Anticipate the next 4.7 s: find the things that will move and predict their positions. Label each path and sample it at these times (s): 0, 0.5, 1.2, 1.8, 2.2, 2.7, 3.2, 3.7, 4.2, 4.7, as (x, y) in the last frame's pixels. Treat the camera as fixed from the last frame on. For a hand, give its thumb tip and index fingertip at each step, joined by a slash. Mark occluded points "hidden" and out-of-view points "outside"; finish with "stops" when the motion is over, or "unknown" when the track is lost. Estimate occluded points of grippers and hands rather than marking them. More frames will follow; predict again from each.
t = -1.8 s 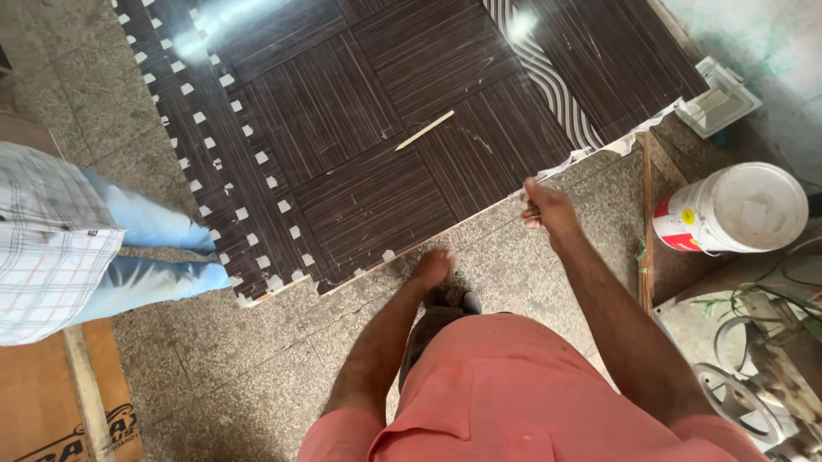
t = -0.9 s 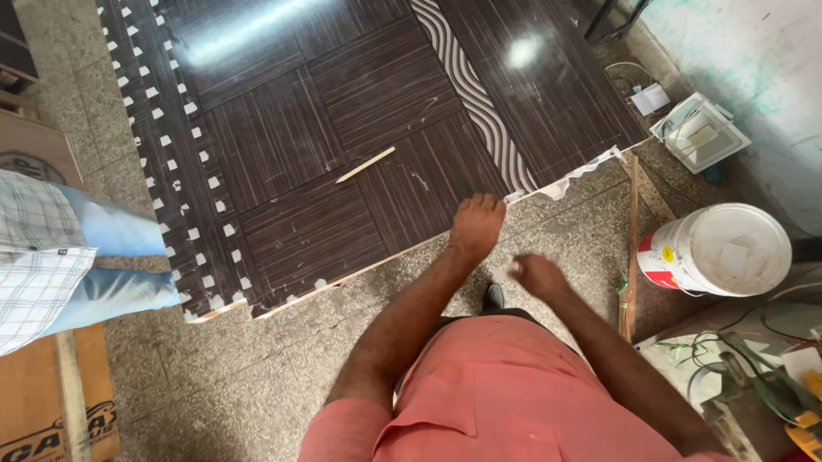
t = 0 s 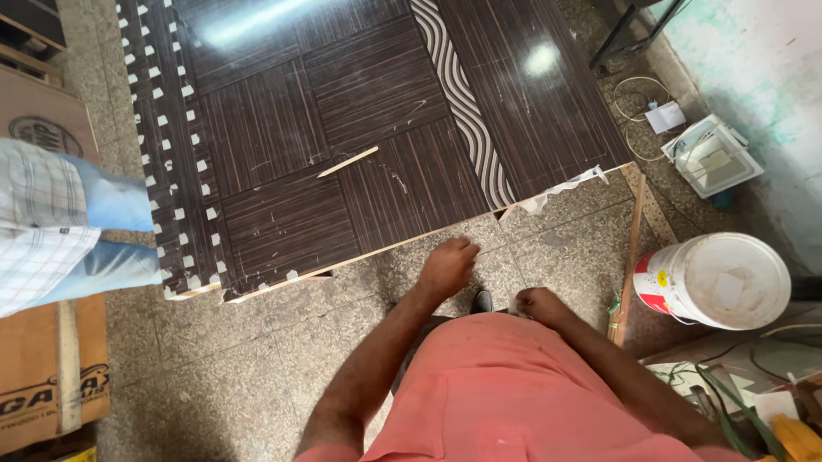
crumpled wad of white masking tape: hidden (554, 192) hidden hidden (491, 248) (325, 216) (283, 232) stops
small dark scraper blade: hidden hidden hidden hidden hidden (414, 242) (351, 250) (353, 250) (365, 246) hidden
left hand: (472, 260)/(475, 253) (529, 207)/(530, 196) (488, 290)/(485, 290) (491, 265)/(488, 261) (496, 246)/(480, 244) (318, 223)/(309, 215) (283, 231)/(279, 230) (278, 233)/(278, 234) (281, 232)/(284, 234) (284, 233)/(286, 232)
right hand: (515, 290)/(516, 292) (556, 174)/(556, 190) (521, 262)/(525, 267) (585, 177)/(580, 187) (503, 259)/(500, 258) (387, 245)/(385, 240) (338, 267)/(347, 241) (341, 268)/(351, 244) (358, 249)/(366, 236) (369, 240)/(377, 243)

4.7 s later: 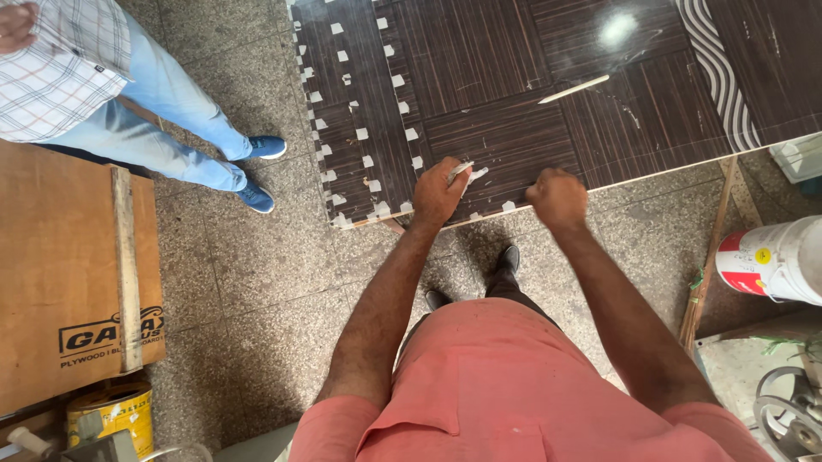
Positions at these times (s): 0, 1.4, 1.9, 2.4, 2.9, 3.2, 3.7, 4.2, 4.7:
small dark scraper blade: hidden (532, 193) (532, 190) (528, 192) (525, 191) (520, 192) (512, 194) (504, 194) (511, 200)
left hand: (470, 168)/(462, 169) (458, 157)/(459, 160) stops
right hand: (536, 188)/(544, 191) (525, 194)/(533, 190) (527, 197)/(537, 182) (530, 185)/(537, 185) (515, 194)/(525, 183) (515, 197)/(519, 196) (510, 193)/(515, 191) (496, 202)/(506, 189) (510, 212)/(512, 195)

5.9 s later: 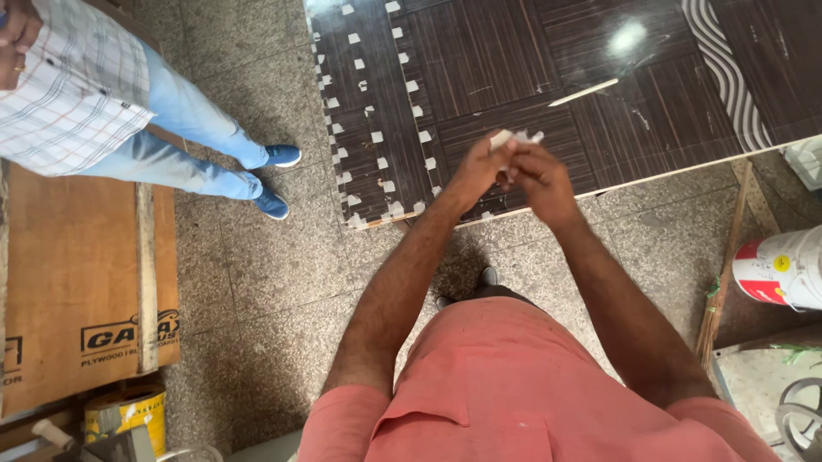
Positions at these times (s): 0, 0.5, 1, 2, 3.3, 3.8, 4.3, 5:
crumpled wad of white masking tape: (512, 139) (446, 154) (458, 157) stops
left hand: (514, 140)/(525, 150) (443, 152)/(444, 147) (454, 159)/(458, 155) (458, 156)/(463, 155) (463, 159)/(469, 155) (465, 160)/(471, 157) (463, 161)/(469, 154) (460, 162)/(463, 154)
right hand: (516, 168)/(506, 165) (499, 221)/(514, 196) (496, 228)/(509, 205) (504, 212)/(513, 200) (522, 204)/(527, 206) (516, 208)/(525, 204) (511, 213)/(524, 204) (510, 212)/(517, 207)

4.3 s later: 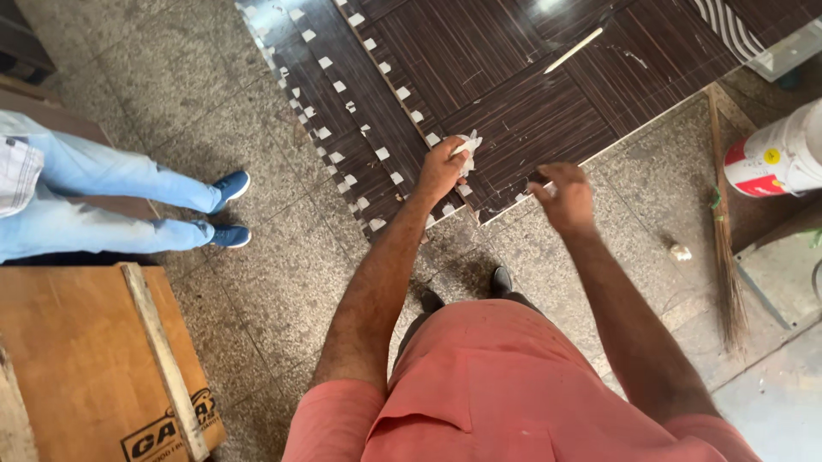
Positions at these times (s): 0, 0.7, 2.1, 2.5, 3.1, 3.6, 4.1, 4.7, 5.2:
crumpled wad of white masking tape: (467, 149) (463, 148) (503, 174) (511, 168) (492, 193) (507, 213) (474, 244) (445, 233) (441, 232)
small dark scraper blade: (539, 180) (531, 182) hidden hidden hidden hidden hidden (503, 193) (503, 196)
left hand: (467, 152)/(469, 144) (464, 154)/(464, 145) (510, 195)/(523, 187) (514, 188)/(519, 186) (502, 213)/(507, 198) (503, 236)/(515, 219) (469, 251)/(466, 237) (449, 241)/(433, 219) (445, 244)/(429, 220)
right hand: (530, 187)/(540, 175) (529, 187)/(534, 180) (528, 191)/(526, 191) (525, 194)/(525, 191) (502, 189)/(514, 189) (502, 186)/(502, 189) (500, 187)/(508, 188) (501, 195)/(504, 194) (499, 198)/(505, 198)

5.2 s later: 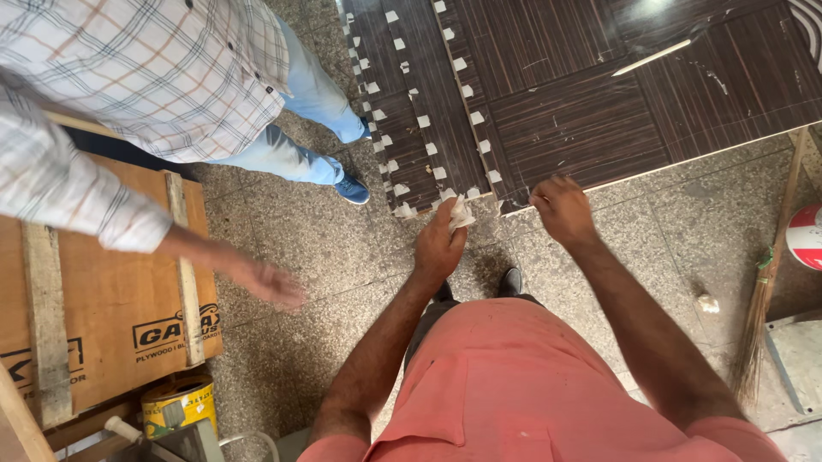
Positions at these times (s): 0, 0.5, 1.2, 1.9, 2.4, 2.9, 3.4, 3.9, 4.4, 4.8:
crumpled wad of white masking tape: (460, 214) (457, 210) (451, 210) (443, 203) (449, 205) (458, 206) (455, 204) (451, 203) (458, 209) (450, 206)
left hand: (461, 227)/(452, 200) (458, 224)/(452, 195) (450, 222)/(449, 194) (439, 215)/(439, 190) (447, 215)/(451, 191) (455, 214)/(460, 192) (452, 214)/(456, 190) (451, 211)/(453, 190) (456, 218)/(460, 198) (446, 218)/(450, 198)
right hand: (528, 196)/(535, 198) (527, 196)/(533, 199) (519, 205)/(531, 187) (522, 217)/(531, 191) (523, 217)/(533, 193) (519, 215)/(529, 192) (521, 214)/(530, 192) (521, 214)/(533, 189) (527, 214)/(528, 199) (536, 187)/(542, 187)

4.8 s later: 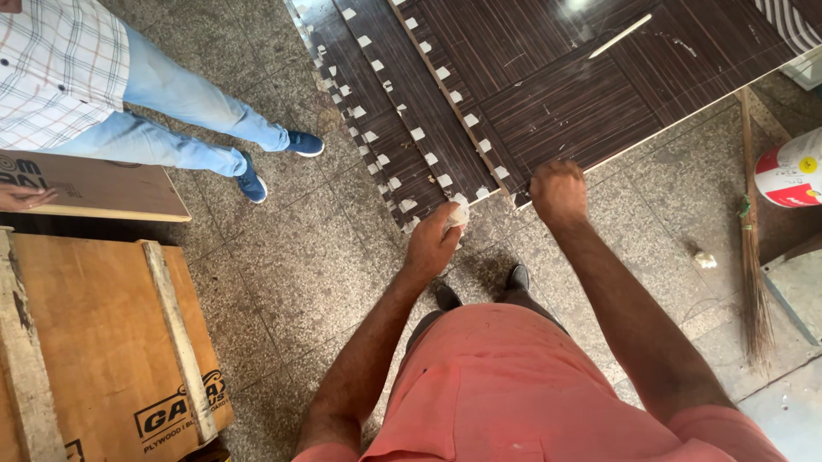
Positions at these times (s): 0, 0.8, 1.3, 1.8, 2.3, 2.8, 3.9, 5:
crumpled wad of white masking tape: (459, 212) (459, 209) (462, 210) (456, 209) (459, 210) (458, 210) (463, 216) (487, 228)
left hand: (458, 225)/(456, 204) (460, 219)/(456, 199) (463, 221)/(461, 200) (456, 221)/(453, 203) (460, 221)/(457, 204) (458, 221)/(456, 200) (466, 222)/(462, 205) (485, 223)/(482, 214)
right hand: (533, 178)/(539, 177) (532, 187)/(535, 187) (531, 185)/(536, 186) (533, 192)/(541, 182) (541, 185)/(544, 179) (532, 190)/(534, 187) (512, 209)/(521, 197) (502, 231)/(503, 232)

